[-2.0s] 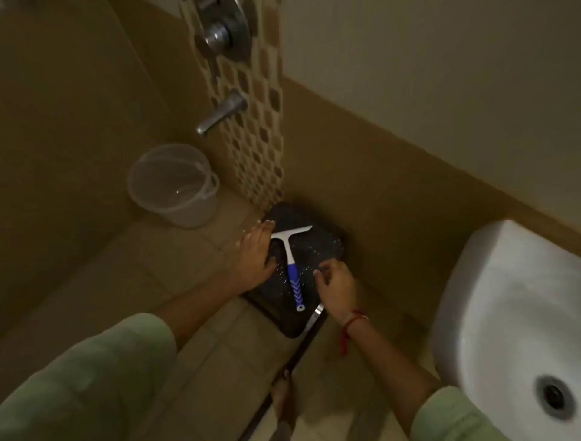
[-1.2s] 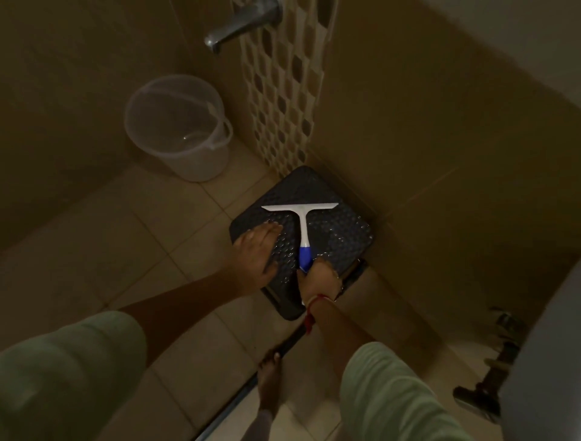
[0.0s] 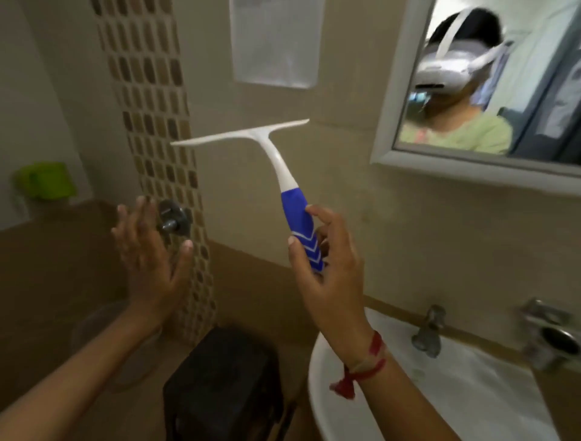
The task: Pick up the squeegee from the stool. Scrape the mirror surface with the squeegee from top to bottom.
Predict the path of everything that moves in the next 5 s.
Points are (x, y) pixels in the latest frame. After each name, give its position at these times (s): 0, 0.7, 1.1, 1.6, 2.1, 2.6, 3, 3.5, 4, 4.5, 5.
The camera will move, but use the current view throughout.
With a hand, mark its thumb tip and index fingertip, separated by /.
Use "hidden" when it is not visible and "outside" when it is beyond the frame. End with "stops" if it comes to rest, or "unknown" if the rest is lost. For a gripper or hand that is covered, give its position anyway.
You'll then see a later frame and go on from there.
white squeegee with blue handle: (290, 188) outside outside outside outside outside outside outside outside outside outside
left hand: (185, 238)/(149, 201) (426, 91)/(416, 39) outside outside outside outside outside outside stops
right hand: (291, 239)/(305, 211) outside outside outside outside outside outside outside outside outside outside

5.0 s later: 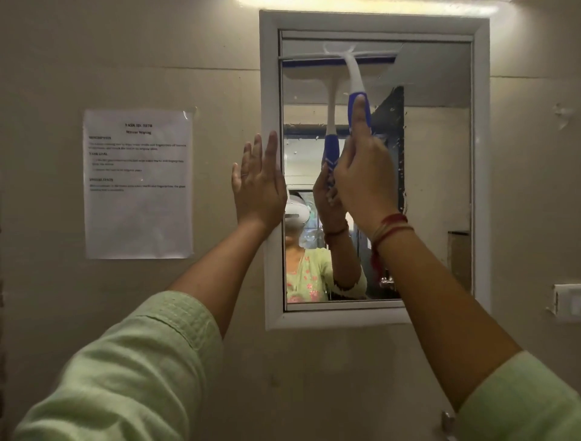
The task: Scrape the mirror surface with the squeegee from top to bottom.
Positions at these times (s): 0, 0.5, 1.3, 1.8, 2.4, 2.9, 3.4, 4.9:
white squeegee with blue handle: (358, 92) (358, 103) (359, 133) (355, 146) (348, 161) (351, 171) (353, 189) (353, 238)
right hand: (348, 140)/(371, 92) (346, 153)/(368, 106) (337, 187)/(369, 140) (332, 198)/(364, 156) (324, 211)/(354, 171) (329, 220)/(358, 181) (331, 234)/(360, 198) (330, 286)/(356, 248)

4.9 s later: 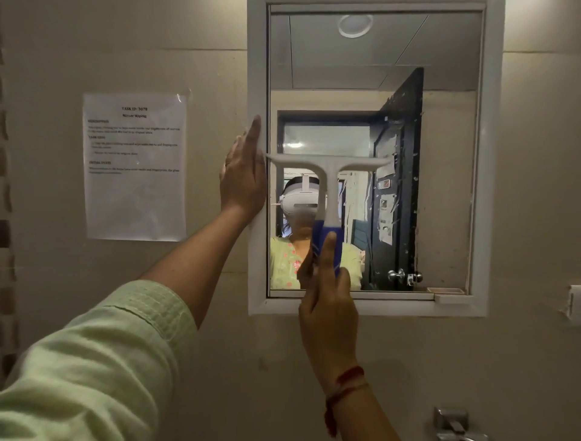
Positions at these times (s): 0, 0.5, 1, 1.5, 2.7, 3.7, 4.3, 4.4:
white squeegee with blue handle: (332, 225) (332, 239) (332, 253) (331, 253) (336, 241) (335, 280) (332, 308) (332, 288)
left hand: (258, 148)/(252, 119) (256, 148)/(251, 120) (255, 149)/(250, 120) (253, 149)/(248, 120) (255, 150)/(251, 120) (255, 150)/(244, 133) stops
right hand: (310, 274)/(332, 236) (310, 287)/(337, 250) (307, 299)/(334, 260) (307, 301)/(332, 260) (315, 289)/(340, 250) (315, 330)/(339, 291) (300, 354)/(331, 317) (308, 340)/(335, 299)

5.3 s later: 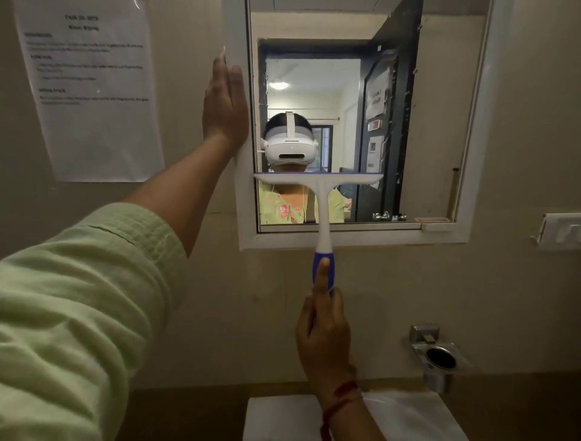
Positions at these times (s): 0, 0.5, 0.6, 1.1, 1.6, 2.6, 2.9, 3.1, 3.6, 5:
white squeegee with blue handle: (324, 251) (325, 252) (325, 221) (326, 246) (324, 244) (326, 275) (324, 296) (325, 299) (372, 206) outside
left hand: (233, 69)/(219, 53) (234, 70)/(220, 54) (233, 69)/(219, 53) (233, 71)/(219, 53) (233, 72)/(217, 55) (230, 72)/(221, 60) (230, 71)/(216, 55) (230, 71)/(215, 55) (233, 69)/(219, 51) (236, 68)/(218, 26)
right hand: (300, 293)/(326, 257) (303, 293)/(327, 258) (306, 270)/(330, 232) (307, 290)/(330, 256) (305, 287)/(329, 254) (310, 316)/(331, 283) (305, 338)/(325, 306) (306, 343)/(327, 308) (355, 258)/(381, 219) outside

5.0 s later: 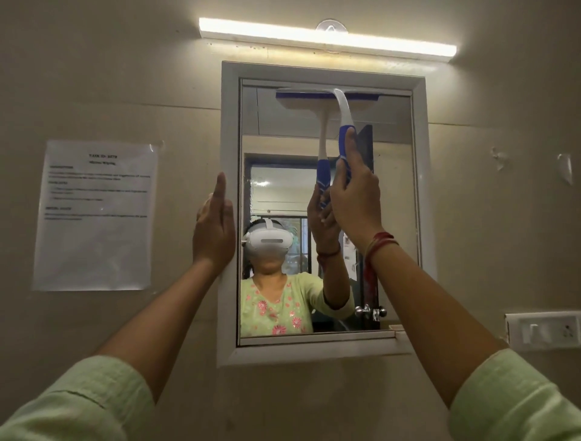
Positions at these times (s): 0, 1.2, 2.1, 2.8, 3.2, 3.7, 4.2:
white squeegee with blue handle: (347, 125) (348, 201) (347, 212) (348, 251) (349, 296) (350, 320) (348, 344)
right hand: (338, 160)/(355, 130) (336, 239)/(354, 205) (336, 250)/(355, 219) (339, 290)/(358, 258) (333, 340)/(351, 304) (335, 365)/(353, 327) (332, 391)/(352, 352)

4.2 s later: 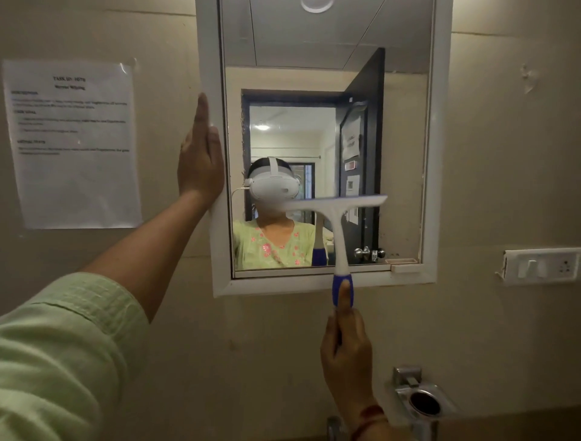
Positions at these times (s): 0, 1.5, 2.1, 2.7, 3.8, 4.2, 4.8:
white squeegee with blue handle: (342, 274) (353, 316) (355, 318) (404, 247) (411, 27) (411, 63) (405, 86)
right hand: (325, 317)/(345, 281) (331, 359)/(355, 325) (338, 366)/(355, 327) (393, 297)/(415, 257) (398, 77)/(425, 27) (402, 109)/(428, 64) (393, 132)/(422, 88)

